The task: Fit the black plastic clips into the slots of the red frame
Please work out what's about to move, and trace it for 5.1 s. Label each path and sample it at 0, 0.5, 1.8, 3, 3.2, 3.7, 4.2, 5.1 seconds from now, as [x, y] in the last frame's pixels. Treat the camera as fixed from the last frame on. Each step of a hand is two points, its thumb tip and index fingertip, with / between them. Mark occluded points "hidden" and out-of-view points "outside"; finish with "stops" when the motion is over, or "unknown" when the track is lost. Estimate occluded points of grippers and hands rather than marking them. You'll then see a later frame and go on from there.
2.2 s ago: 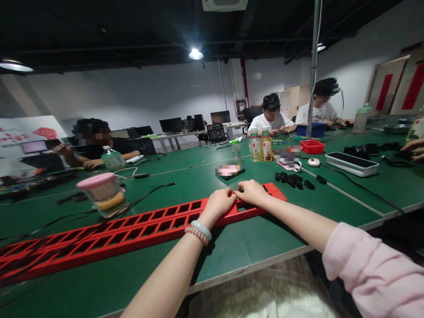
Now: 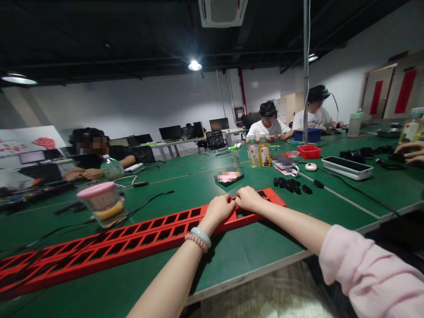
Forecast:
black plastic clip: hidden hidden [278, 179] [248, 191] [245, 194] stops
left hand: [233, 200]/[232, 205] [235, 200]/[232, 204] [233, 201]/[232, 205] [242, 203]/[241, 197] [243, 203]/[242, 197] [244, 204]/[241, 196] [237, 209]/[236, 198] [239, 207]/[240, 206]
right hand: [238, 197]/[240, 199] [237, 199]/[239, 201] [276, 184]/[273, 177] [248, 199]/[243, 188] [247, 202]/[242, 192] stops

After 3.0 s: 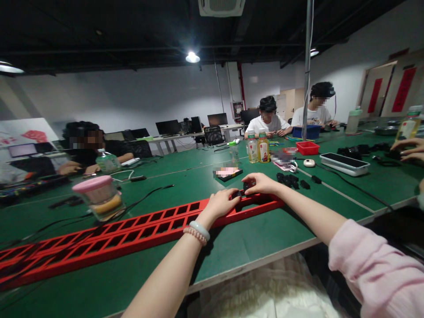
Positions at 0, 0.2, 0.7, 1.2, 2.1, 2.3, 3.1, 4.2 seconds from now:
black plastic clip: [246, 186] [243, 189] [242, 190] [240, 192] stops
left hand: [240, 197]/[239, 192] [241, 197]/[240, 192] [242, 198]/[239, 191] [235, 204]/[235, 193] [237, 202]/[238, 201] [237, 202]/[236, 202] [237, 203]/[233, 196] [238, 201]/[233, 202]
right hand: [246, 194]/[242, 183] [245, 197]/[240, 187] [243, 198]/[239, 189] [243, 199]/[238, 188] [243, 197]/[238, 189] [243, 198]/[238, 189] [245, 199]/[240, 189] [244, 197]/[242, 192]

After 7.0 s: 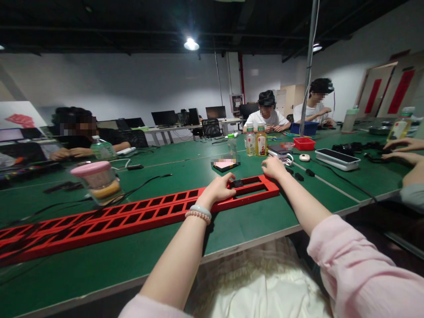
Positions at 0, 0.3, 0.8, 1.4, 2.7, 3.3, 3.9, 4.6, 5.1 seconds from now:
right hand: [262, 167]/[261, 166] [271, 170]/[268, 167] [269, 172]/[265, 169] [263, 173]/[263, 170] [246, 188]/[241, 181] [244, 187]/[240, 180] [244, 187]/[240, 179] [244, 187]/[242, 182] [244, 187]/[242, 183]

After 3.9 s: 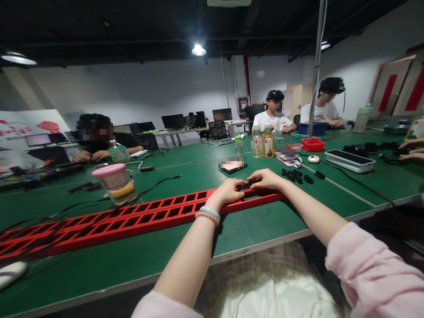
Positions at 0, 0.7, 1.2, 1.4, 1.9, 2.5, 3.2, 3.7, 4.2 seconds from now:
right hand: [252, 188]/[247, 181] [252, 188]/[250, 183] [251, 188]/[249, 184] [252, 188]/[249, 184] [252, 188]/[248, 183] [252, 188]/[249, 184] [253, 185]/[249, 184] [276, 172]/[270, 166] [278, 174]/[276, 172]

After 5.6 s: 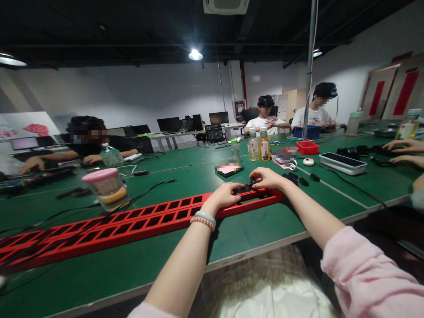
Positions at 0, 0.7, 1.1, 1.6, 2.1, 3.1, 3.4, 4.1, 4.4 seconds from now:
right hand: [254, 187]/[250, 180] [255, 191]/[249, 183] [253, 191]/[248, 183] [253, 190]/[248, 184] [254, 191]/[250, 186] [253, 189]/[250, 187] [253, 189]/[249, 187] [253, 184]/[250, 181] [270, 174]/[269, 168]

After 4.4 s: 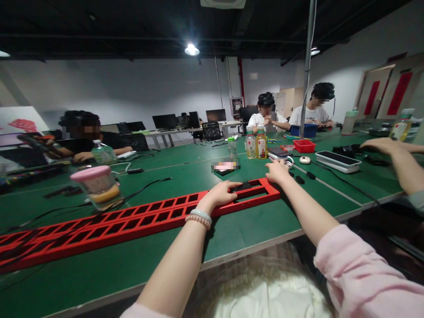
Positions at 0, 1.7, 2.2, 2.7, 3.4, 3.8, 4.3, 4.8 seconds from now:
right hand: [266, 173]/[265, 167] [273, 178]/[271, 174] [271, 174]/[271, 176] unknown

